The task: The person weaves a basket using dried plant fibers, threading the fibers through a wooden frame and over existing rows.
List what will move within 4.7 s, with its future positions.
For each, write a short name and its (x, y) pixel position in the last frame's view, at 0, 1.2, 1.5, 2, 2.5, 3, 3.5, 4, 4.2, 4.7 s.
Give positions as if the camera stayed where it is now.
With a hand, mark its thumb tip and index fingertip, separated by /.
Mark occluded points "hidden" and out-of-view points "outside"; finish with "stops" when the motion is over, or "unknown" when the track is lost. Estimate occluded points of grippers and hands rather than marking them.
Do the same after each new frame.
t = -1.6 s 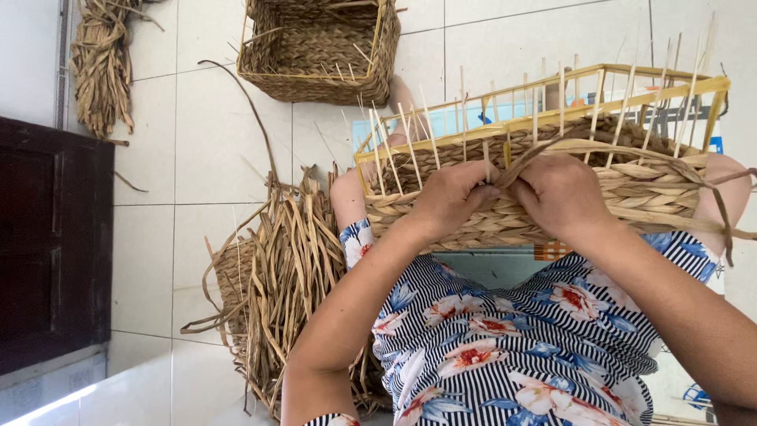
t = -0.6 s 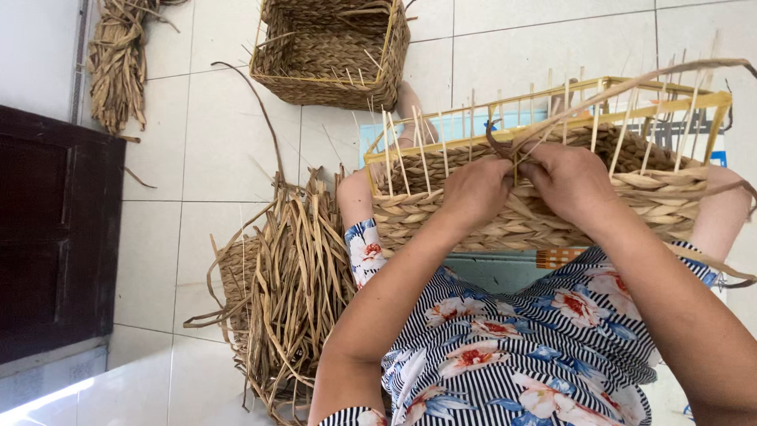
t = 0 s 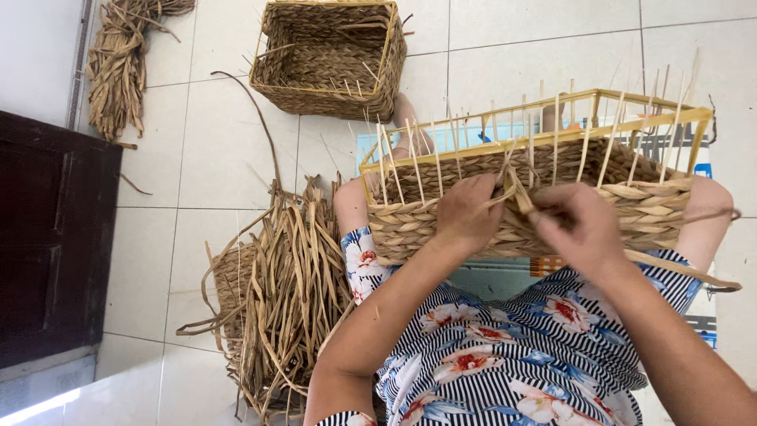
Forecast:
long dried fiber weaving strands: (580, 228) (589, 194) (589, 193) (630, 187) (632, 186) (626, 191) (625, 202) (628, 205) (628, 186) (636, 152)
left hand: (503, 193)/(494, 194) (502, 194)/(495, 169) (497, 188)/(496, 172) (501, 196)/(492, 169) (500, 155)/(496, 153) (503, 138)/(493, 124) (514, 181)/(522, 173) (518, 190)/(516, 184) (526, 198)/(525, 187) (515, 196)/(513, 187)
right hand: (533, 210)/(538, 197) (597, 199)/(607, 199) (601, 194)/(611, 178) (734, 181)/(727, 175) outside/(727, 182) (670, 182)/(660, 189) (560, 191)/(575, 192) (549, 223)/(557, 202) (566, 189)/(566, 173) (544, 185)/(534, 182)

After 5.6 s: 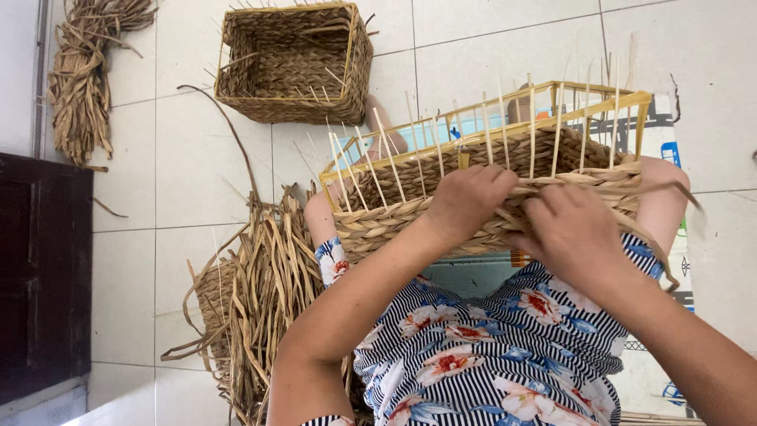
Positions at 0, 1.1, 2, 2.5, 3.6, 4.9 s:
unfinished woven basket with yellow frame and stakes: (485, 175) (484, 174) (481, 180) (478, 180) (475, 179) (471, 180)
long dried fiber weaving strands: (591, 186) (594, 176) (640, 150) (618, 166) (643, 152) (636, 187)
left hand: (509, 183)/(508, 174) (506, 184)/(515, 177) (522, 177)/(520, 179) (524, 178)/(521, 173) (532, 175)/(534, 171) (547, 161)/(546, 150)
right hand: (521, 225)/(537, 208) (607, 161)/(615, 121) (552, 188)/(551, 179) (573, 177)/(548, 195) (588, 166)/(593, 158) (587, 197)/(603, 189)

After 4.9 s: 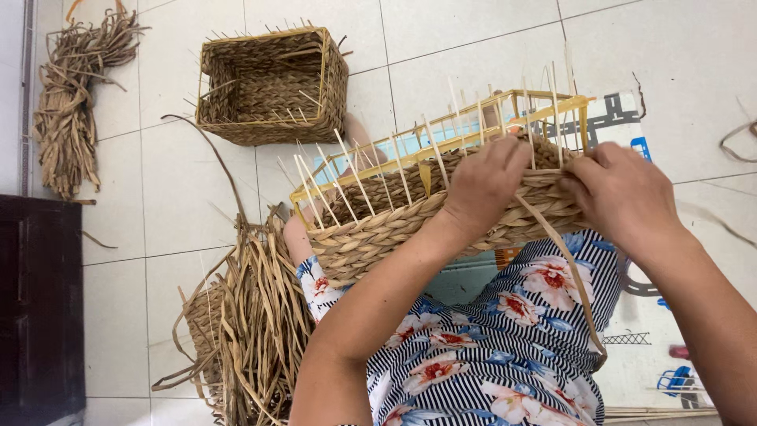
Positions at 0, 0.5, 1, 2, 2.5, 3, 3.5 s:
long dried fiber weaving strands: (597, 183) (621, 144) (609, 142) (614, 158) (625, 164) (606, 125) (618, 135)
left hand: (514, 165)/(513, 154) (540, 169)/(532, 167) (527, 174)/(525, 166) (558, 173)/(559, 165) (556, 158)/(548, 158) (559, 176)/(555, 168) (565, 161)/(559, 161)
right hand: (555, 196)/(569, 187) (578, 155)/(582, 157) (555, 159)/(548, 161) (595, 176)/(610, 168) (576, 196)/(577, 184) (559, 152)/(563, 136) (613, 167)/(634, 116)

